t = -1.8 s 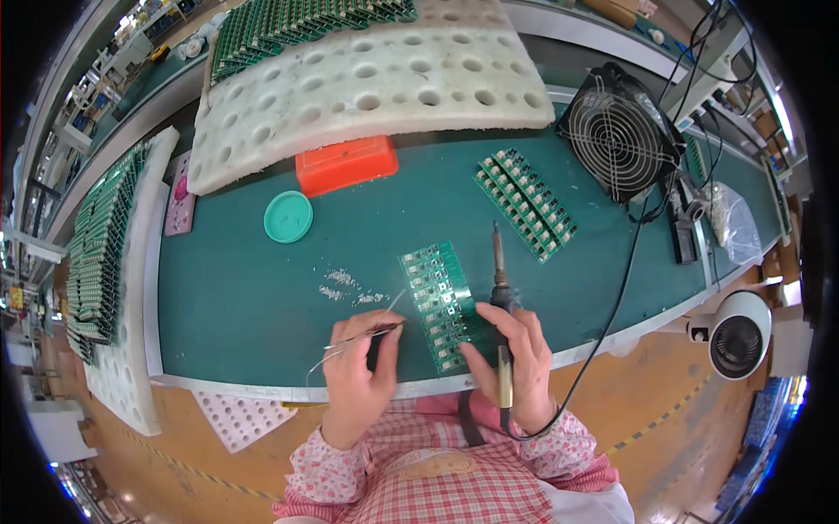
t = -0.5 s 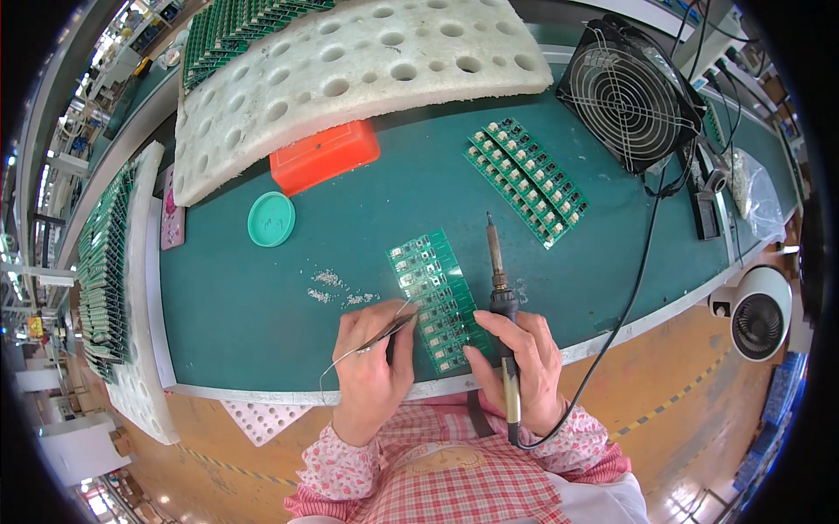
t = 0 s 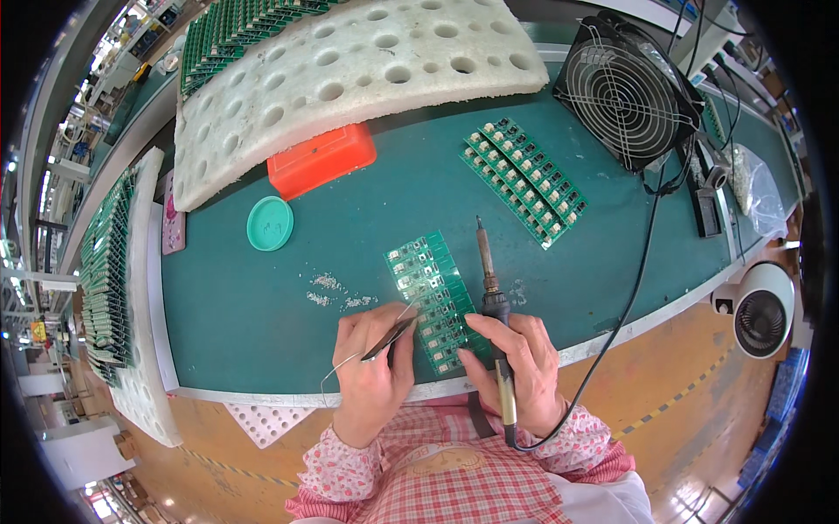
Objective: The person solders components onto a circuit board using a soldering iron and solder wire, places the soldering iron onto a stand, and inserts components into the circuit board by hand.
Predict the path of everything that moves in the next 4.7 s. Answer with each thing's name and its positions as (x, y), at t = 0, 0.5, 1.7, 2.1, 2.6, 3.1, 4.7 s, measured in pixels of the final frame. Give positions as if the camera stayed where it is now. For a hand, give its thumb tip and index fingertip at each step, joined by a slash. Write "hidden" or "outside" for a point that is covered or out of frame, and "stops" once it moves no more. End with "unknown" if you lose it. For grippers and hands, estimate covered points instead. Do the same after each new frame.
soldering iron: (498, 324) hidden (541, 352) (535, 350) (526, 360) (509, 363) (523, 340)
black tweezers: hidden hidden (389, 336) (390, 336) (391, 336) (393, 336) (410, 330)

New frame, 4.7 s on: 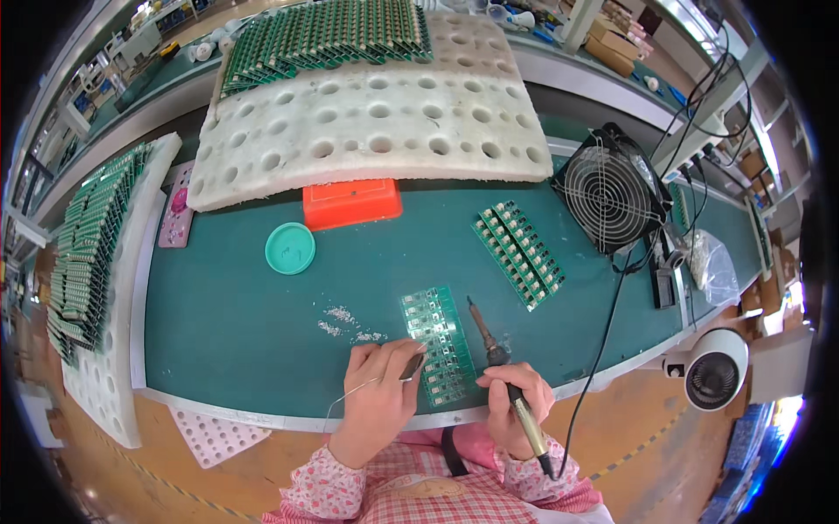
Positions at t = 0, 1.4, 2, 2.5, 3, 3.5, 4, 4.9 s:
soldering iron: (509, 381) (473, 350) (476, 354) (486, 354) (531, 370) (545, 364) (581, 381) (580, 392)
solder wire: (371, 381) (356, 365) (238, 379) (214, 398) (401, 376) (387, 346) (412, 332) (412, 334)
black tweezers: (412, 367) (396, 341) (234, 355) (228, 332) (238, 346) stops
green circuit board panel: (439, 345) (431, 338) (436, 344) (433, 344) (452, 333) (454, 332) (470, 328) (469, 354)
left hand: (410, 364)/(418, 348) (410, 345)/(406, 341) (268, 364)/(267, 361) (249, 364)/(248, 378) (457, 372)/(440, 331) (454, 362)/(427, 314) (465, 332)/(454, 309) (465, 346)/(458, 328)
right hand: (481, 381)/(490, 373) (431, 377)/(463, 326) (432, 385)/(466, 335) (444, 381)/(474, 335) (486, 383)/(524, 351) (513, 372)/(539, 350) (559, 391)/(569, 372) (562, 389)/(574, 380)

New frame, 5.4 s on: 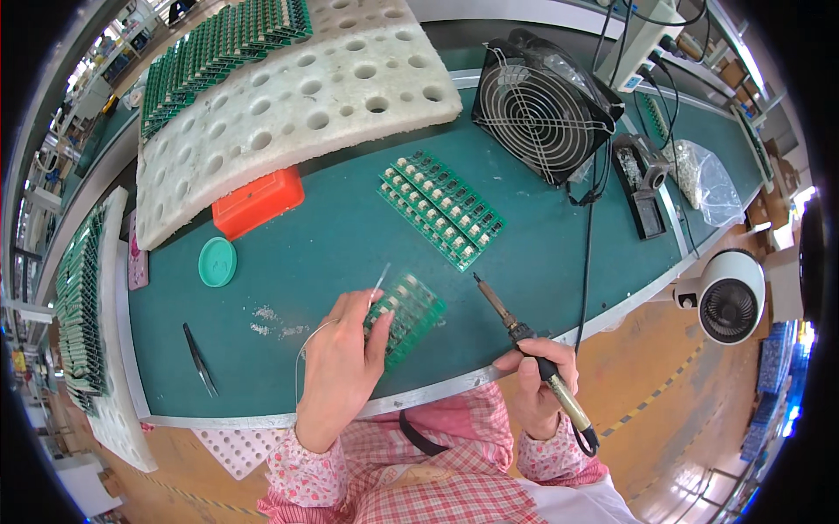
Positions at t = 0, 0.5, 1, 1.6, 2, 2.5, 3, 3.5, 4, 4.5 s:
soldering iron: (539, 358) (431, 327) (484, 354) (470, 348) (489, 348) (507, 353) (481, 342) (423, 354) (411, 361) (407, 369)
solder wire: (328, 324) (318, 350) (290, 340) (311, 327) (321, 324) (320, 327) (299, 345) (315, 358) stops
green circuit board panel: (400, 322) (395, 337) (403, 345) stops
left hand: (386, 317)/(372, 296) (374, 330)/(352, 301) (334, 320)/(336, 335) (364, 315)/(360, 323) (379, 325)/(368, 310) (387, 334)/(372, 309) (344, 331)/(336, 334) (357, 342)/(349, 346) stops
right hand: (515, 358)/(521, 345) (408, 367)/(411, 311) (454, 352)/(464, 334) (448, 334)/(453, 327) (459, 342)/(471, 328) (489, 345)/(498, 331) (451, 332)/(461, 318) (394, 341)/(396, 333) (386, 344)/(380, 339) (383, 347)/(381, 347)

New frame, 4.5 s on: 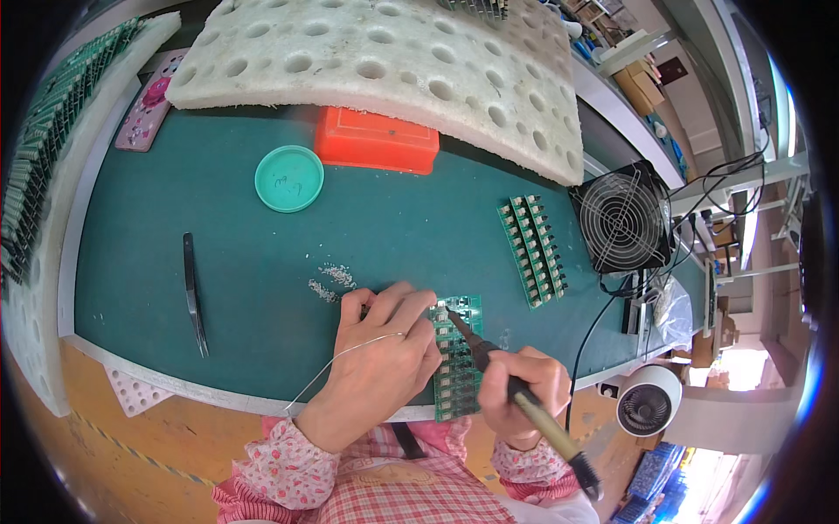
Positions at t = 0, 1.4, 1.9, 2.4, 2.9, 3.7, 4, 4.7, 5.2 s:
soldering iron: (513, 386) (532, 365) (532, 363) (544, 370) (531, 389) (512, 395) (552, 387) (531, 394) (517, 405)
left hand: (420, 339)/(416, 341) (422, 337)/(417, 337) (424, 338)/(416, 335) (413, 339)/(405, 346) (421, 346)/(414, 348) (422, 343)/(417, 350) (422, 342)/(416, 351) (418, 355)/(412, 359) (419, 352)/(413, 360)
right hand: (480, 359)/(496, 361) (520, 349)/(521, 347) (521, 349)/(522, 347) (534, 353)/(535, 353) (498, 369)/(516, 366) (479, 373)/(498, 369) (523, 367)/(537, 367) (506, 377)/(521, 375) (480, 384)/(499, 382)

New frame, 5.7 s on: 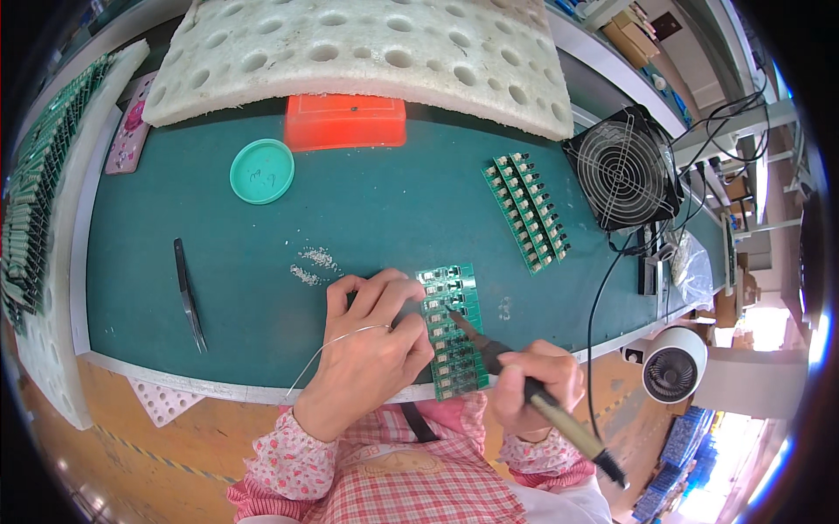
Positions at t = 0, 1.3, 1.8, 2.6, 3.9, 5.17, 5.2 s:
soldering iron: (528, 386) (510, 400) (532, 415) (496, 313) (496, 380) (546, 335) (546, 335)
solder wire: (350, 333) (357, 338) (345, 354) (347, 367) (362, 346) (370, 329) (370, 328)
green circuit board panel: (452, 331) (452, 331) (452, 331) (457, 303) (466, 283) stops
left hand: (411, 331)/(402, 342) (414, 343)/(401, 353) (404, 355)/(397, 359) (396, 354)/(388, 366) (425, 336)/(415, 344) (433, 320)/(423, 332) (433, 320)/(423, 332)
right hand: (487, 359)/(506, 364) (473, 378)/(491, 374) (498, 395)/(518, 391) (459, 330)/(482, 287) (470, 353)/(481, 347) (523, 317)/(527, 318) (523, 316)/(528, 318)

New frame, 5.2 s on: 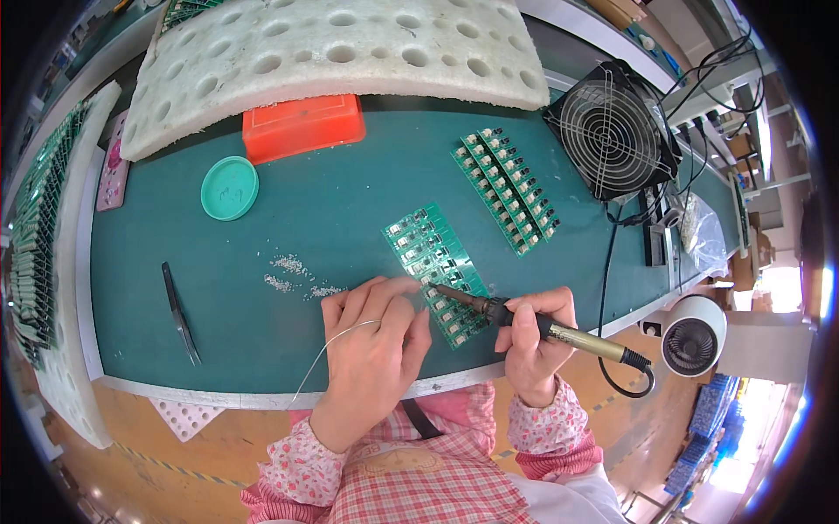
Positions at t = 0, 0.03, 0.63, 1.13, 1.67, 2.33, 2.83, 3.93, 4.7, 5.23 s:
soldering iron: (536, 322) (536, 322) (554, 337) (542, 379) (516, 342) (588, 356) (681, 283) (678, 238) stops
solder wire: (350, 329) (350, 329) (349, 339) (358, 346) (358, 346) (344, 328) (328, 338) (325, 316) (341, 351) (346, 346)
green circuit board panel: (438, 274) (438, 274) (438, 274) (438, 274) (442, 277) (423, 289) (402, 301) (389, 293) (405, 303) (425, 292)
left hand: (415, 315)/(403, 328) (415, 315)/(404, 328) (415, 329)/(403, 339) (421, 339)/(407, 355) (419, 339)/(405, 352) (432, 328)/(391, 292) (400, 351)/(383, 303) (408, 329)/(357, 294) (412, 334)/(380, 300) (421, 333)/(392, 295)
right hand: (510, 303)/(517, 305) (511, 303)/(517, 305) (540, 317)/(542, 318) (509, 366)/(526, 356) (484, 335)/(504, 316) (568, 354)/(579, 338) (679, 263)/(684, 256) (710, 310)/(706, 294) (677, 239)/(680, 233) (680, 232)/(681, 228)

